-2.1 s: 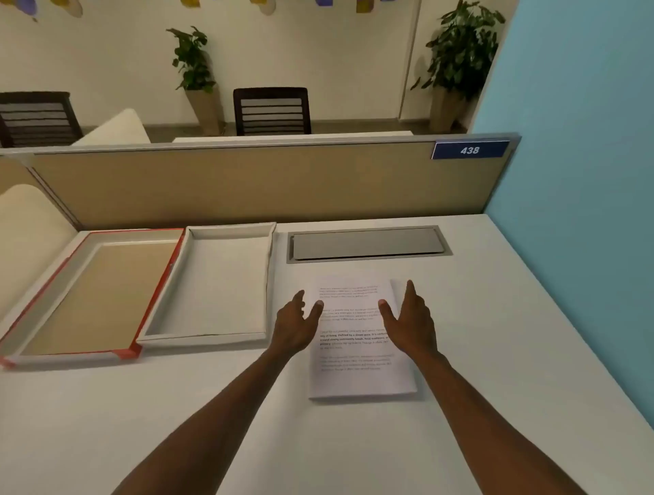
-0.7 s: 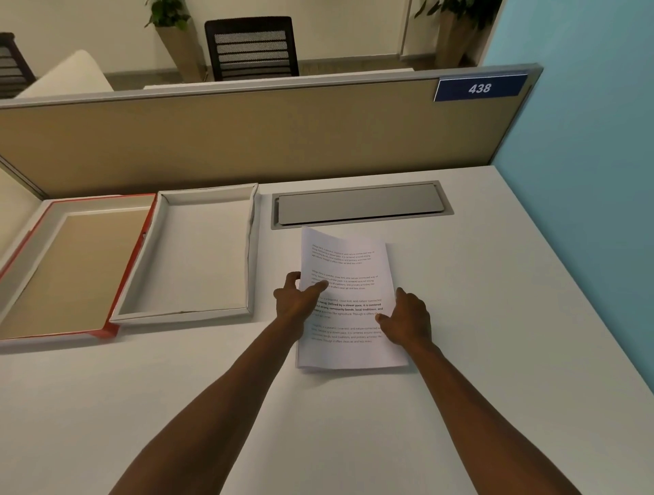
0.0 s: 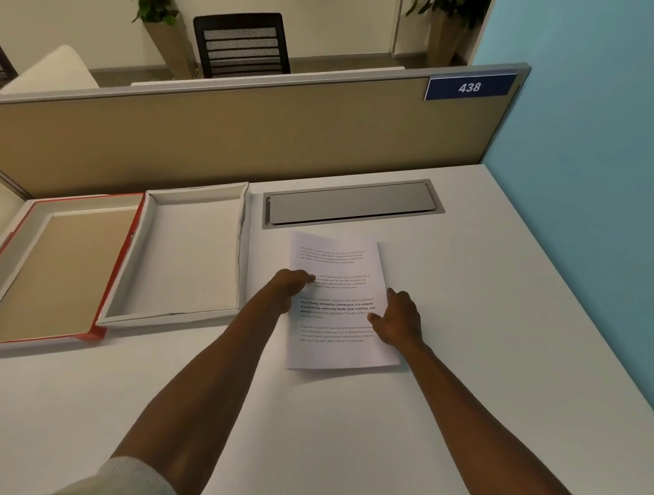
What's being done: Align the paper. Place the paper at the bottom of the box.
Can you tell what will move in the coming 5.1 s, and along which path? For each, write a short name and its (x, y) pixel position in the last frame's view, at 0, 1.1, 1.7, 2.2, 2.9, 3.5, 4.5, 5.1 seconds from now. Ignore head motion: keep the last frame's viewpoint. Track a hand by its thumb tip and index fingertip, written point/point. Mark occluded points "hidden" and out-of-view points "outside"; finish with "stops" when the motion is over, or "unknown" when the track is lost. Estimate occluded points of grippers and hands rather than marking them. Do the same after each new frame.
stack of printed white paper: (338, 300) (330, 280) (330, 288) (322, 291) (167, 247) (175, 237) (170, 244) (166, 247)
left hand: (313, 280)/(307, 280) (295, 286)/(283, 258) (296, 296)/(291, 275) (284, 293)/(280, 272) (135, 247)/(138, 234) (155, 232)/(149, 224) (160, 237)/(142, 218) (172, 262)/(159, 243)
right hand: (368, 314)/(386, 300) (370, 277)/(378, 259) (362, 300)/(381, 271) (354, 298)/(368, 278) (205, 235)/(217, 231) (205, 227)/(223, 225) (193, 249)/(206, 218) (181, 267)/(201, 248)

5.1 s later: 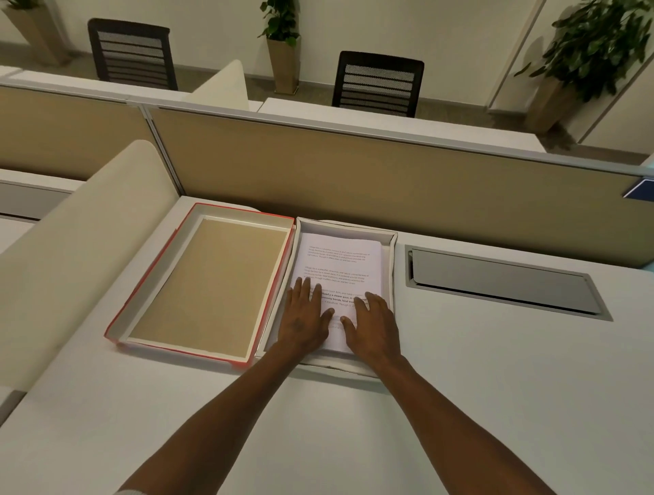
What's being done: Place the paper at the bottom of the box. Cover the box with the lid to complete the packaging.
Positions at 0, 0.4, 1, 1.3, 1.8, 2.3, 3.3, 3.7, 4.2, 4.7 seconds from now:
orange-edged box lid: (207, 284) (207, 284) (207, 284) (213, 283) (198, 269) (219, 261) (291, 255) (330, 270) (341, 285) (340, 289)
left hand: (333, 308)/(317, 282) (332, 324)/(318, 293) (156, 317)/(120, 306) (137, 317)/(116, 316) (124, 299)/(108, 278) (178, 293)/(136, 257) (232, 310)/(238, 301) (264, 314)/(250, 288) (285, 332)/(264, 300) (286, 337)/(264, 304)
right hand: (342, 317)/(358, 298) (334, 332)/(349, 315) (246, 394)/(250, 352) (244, 393)/(250, 352) (223, 335)/(242, 308) (185, 212)/(199, 228) (347, 250)/(355, 244) (392, 299)/(384, 297) (388, 330)/(407, 307) (387, 337)/(402, 316)

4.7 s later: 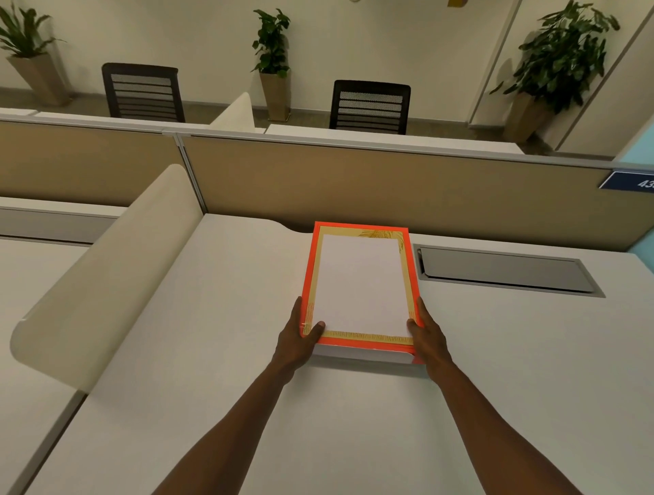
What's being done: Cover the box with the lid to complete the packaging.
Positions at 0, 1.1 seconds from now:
right hand: (411, 320)/(421, 301) (386, 320)/(405, 300)

